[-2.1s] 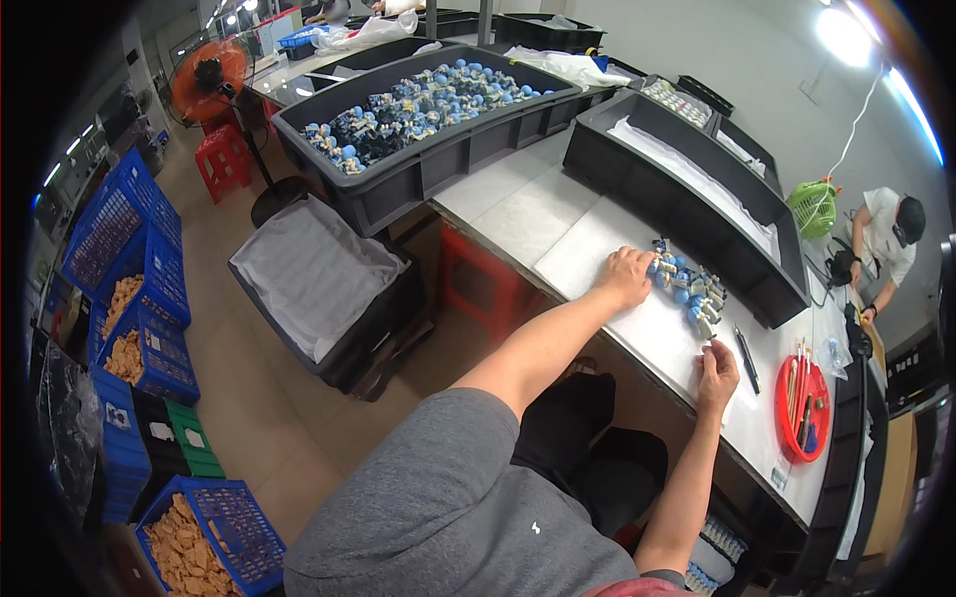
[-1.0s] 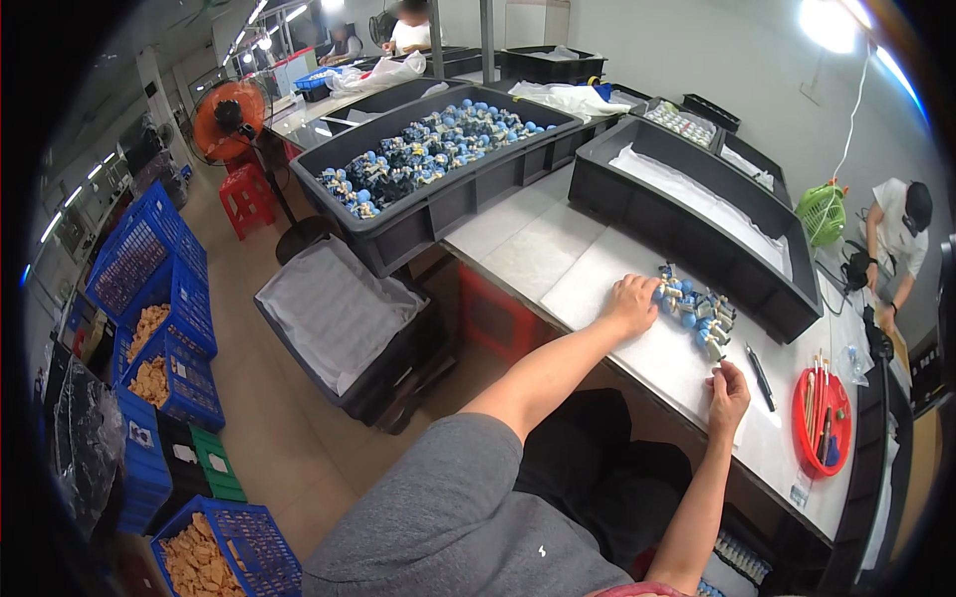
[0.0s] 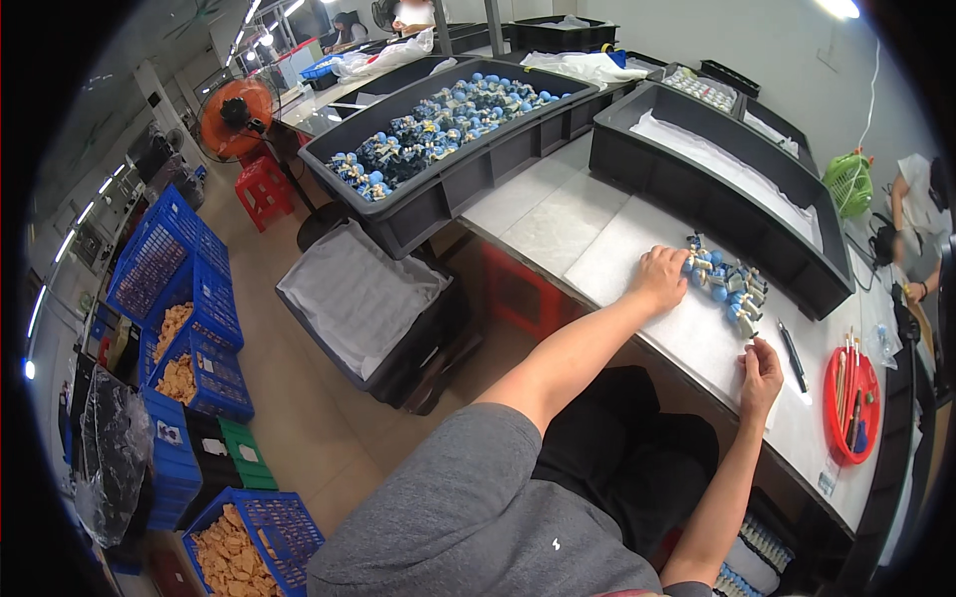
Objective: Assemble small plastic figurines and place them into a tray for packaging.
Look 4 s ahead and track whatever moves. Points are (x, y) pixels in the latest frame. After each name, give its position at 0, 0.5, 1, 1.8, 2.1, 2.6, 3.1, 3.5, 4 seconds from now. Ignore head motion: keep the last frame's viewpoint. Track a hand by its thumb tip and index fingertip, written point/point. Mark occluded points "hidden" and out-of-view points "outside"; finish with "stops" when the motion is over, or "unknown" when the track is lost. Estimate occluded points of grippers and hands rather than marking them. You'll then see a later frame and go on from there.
blue-haired figurine: (698, 270) (698, 270) (698, 270) (683, 256) (707, 288) (729, 335) (733, 352) (755, 401) outside
left hand: (683, 282)/(685, 254) (682, 285)/(684, 256) (680, 284)/(683, 255) (674, 261)/(673, 253) (691, 283)/(695, 272) (717, 321)/(732, 306) (726, 343)/(737, 326) (728, 389)/(747, 374) (732, 366)/(740, 359)
right hand: (751, 352)/(753, 341) (749, 356)/(752, 344) (747, 358)/(749, 346) (739, 361)/(742, 350) (738, 359)/(741, 347) (739, 349)/(731, 338) (740, 383)/(763, 363) (739, 418)/(752, 401) outside

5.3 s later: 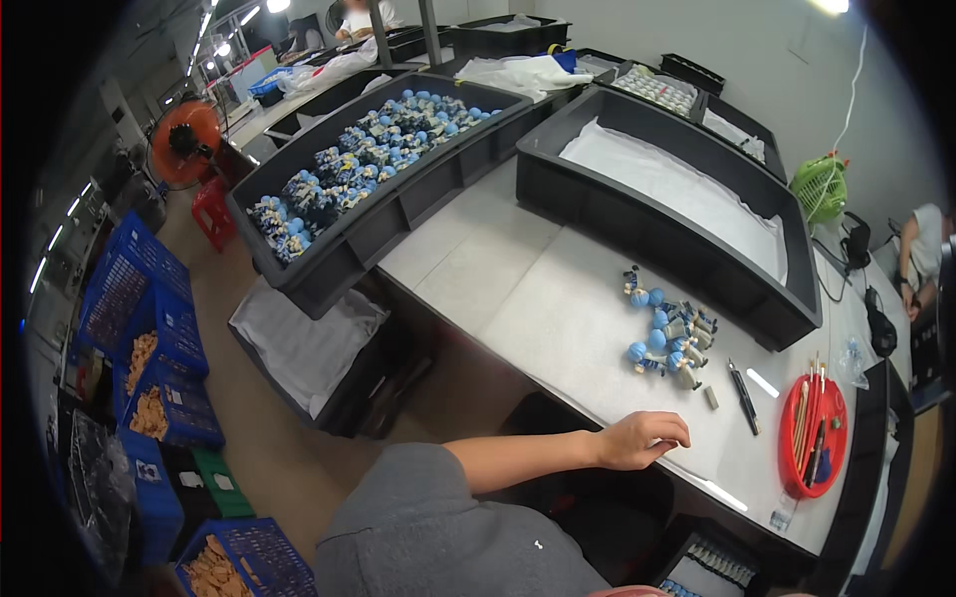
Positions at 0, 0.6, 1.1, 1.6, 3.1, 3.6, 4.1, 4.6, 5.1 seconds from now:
blue-haired figurine: (645, 360) (645, 360) (645, 360) (652, 367) (659, 386) (654, 381) (734, 531) outside hidden
left hand: (674, 448)/(687, 445) (615, 378)/(628, 366) (636, 356)/(643, 318) (645, 379)/(651, 359) (653, 374)/(663, 362) (640, 379)/(656, 351) (630, 360)/(642, 348) (628, 348)/(639, 337) (626, 354)/(636, 340)
right hand: outside (665, 404)/(672, 388) (666, 401)/(670, 388) (666, 413)/(687, 388) (655, 411)/(684, 383) (665, 404)/(679, 378) (724, 545)/(742, 538) outside outside

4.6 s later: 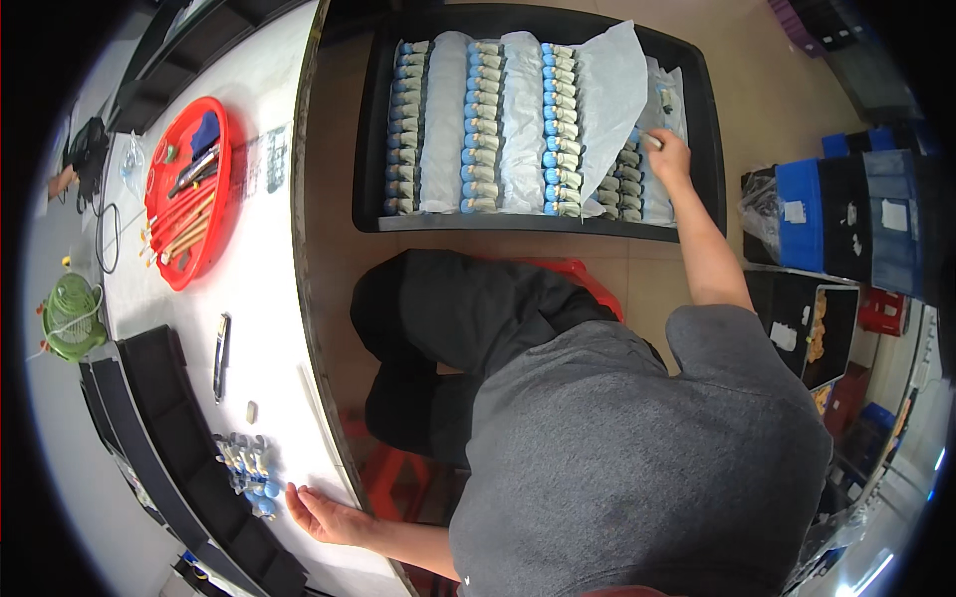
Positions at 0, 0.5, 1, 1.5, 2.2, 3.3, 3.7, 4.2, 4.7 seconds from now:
blue-haired figurine: (265, 518) (265, 518) (265, 518) (270, 515) (294, 485) (301, 490) (283, 468) (681, 101) hidden
left hand: (300, 499)/(287, 492) (304, 495)/(290, 490) (300, 517)/(288, 514) (279, 511)/(260, 512) (290, 506)/(283, 489) (306, 504)/(284, 500) (311, 500)/(291, 493) (300, 504)/(289, 495) (297, 501)/(287, 493)
right hand: (647, 141)/(649, 130) (594, 130)/(593, 112) (635, 27)/(657, 20) (291, 379)/(270, 385) (303, 480)/(281, 474) (300, 475)/(274, 473) (295, 456)/(265, 453) (676, 106)/(680, 96) (591, 115)/(590, 100)

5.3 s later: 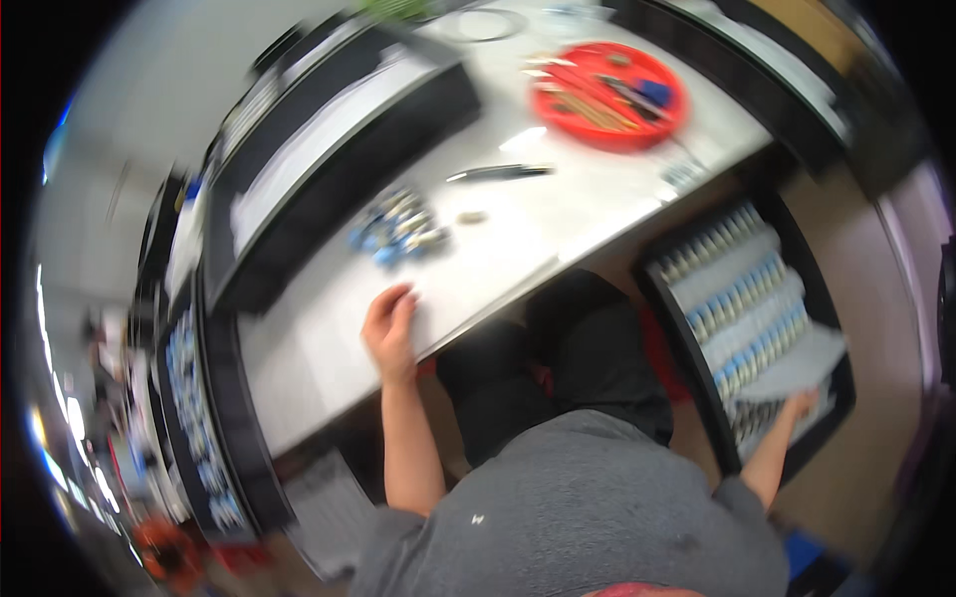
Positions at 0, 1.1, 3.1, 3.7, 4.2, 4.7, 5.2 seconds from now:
blue-haired figurine: hidden (427, 275) (819, 280) hidden hidden hidden hidden
blue-haired figurine: (370, 255) (370, 255) hidden hidden hidden (393, 245) (412, 287)
left hand: (408, 301)/(406, 289) (400, 285)/(407, 269) (389, 298)/(392, 281) (394, 290)/(396, 277) (421, 304)/(420, 294) (401, 261)/(382, 254) (411, 300)/(399, 282)
right hand: (801, 380)/(808, 376) (439, 288)/(432, 275) (783, 293)/(796, 280) (787, 369)/(790, 367) (802, 369)/(811, 371) (642, 224)/(649, 196) (433, 296)/(428, 277)

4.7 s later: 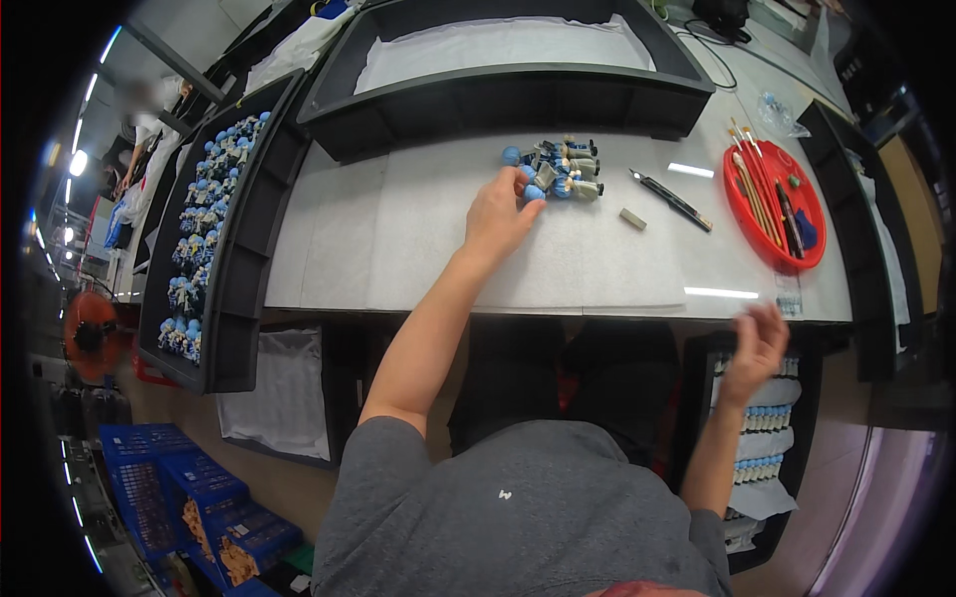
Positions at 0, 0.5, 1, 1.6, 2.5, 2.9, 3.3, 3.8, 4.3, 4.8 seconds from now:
blue-haired figurine: (539, 184) (551, 241) (540, 253) (540, 251) (541, 254) (779, 353) (732, 524) hidden hidden hidden
left hand: (533, 202)/(518, 183) (535, 250)/(531, 225) (530, 252)/(532, 225) (527, 246)/(530, 226) (517, 266)/(526, 232) (487, 240)/(495, 219) (482, 222)/(489, 206) (479, 216)/(487, 200) (536, 248)/(540, 236) (529, 186)/(514, 166)
right hand: (747, 324)/(766, 309) (554, 259)/(556, 237) (564, 262)/(567, 233) (557, 276)/(567, 231) (551, 269)/(556, 240) (768, 376)/(788, 369) (726, 525)/(731, 529) (744, 488)/(748, 489) (752, 523)/(756, 523) (819, 402)/(835, 400)

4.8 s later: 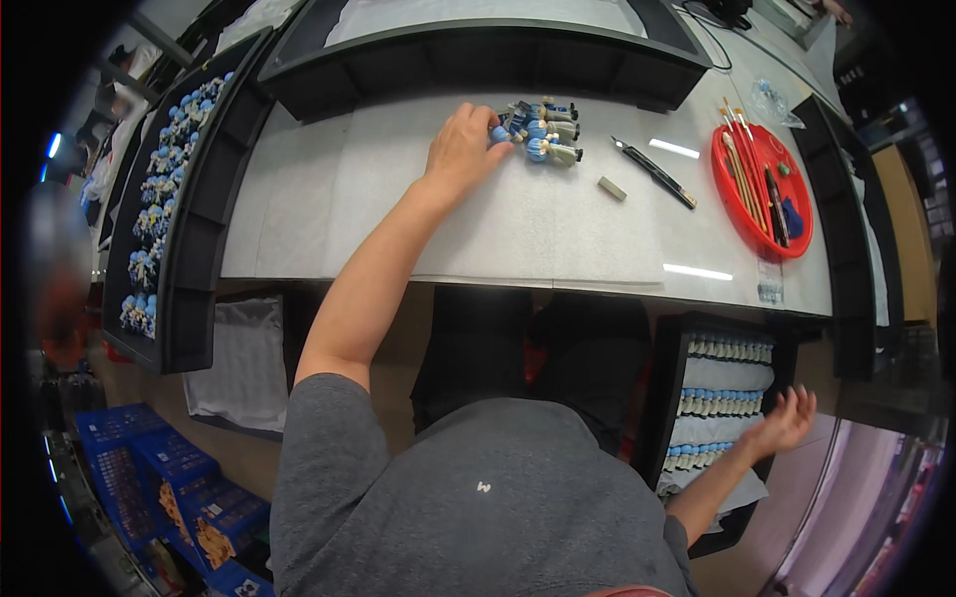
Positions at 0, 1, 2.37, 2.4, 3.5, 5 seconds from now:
blue-haired figurine: (506, 130) (510, 219) (791, 408) (793, 446) (714, 477) hidden
white liner sheet: (732, 488) (732, 488) (732, 488) (732, 488) (703, 455) (707, 477)
left hand: (504, 148)/(489, 127) (487, 206)/(496, 193) (436, 202)/(444, 185) (435, 199)/(444, 183) (439, 185)/(442, 172) (448, 202)/(446, 189)
right hand: (796, 395)/(813, 394) (513, 240)/(520, 205) (770, 422)/(785, 416) (783, 457)/(795, 454) (709, 475)/(715, 473) (701, 474)/(710, 472)

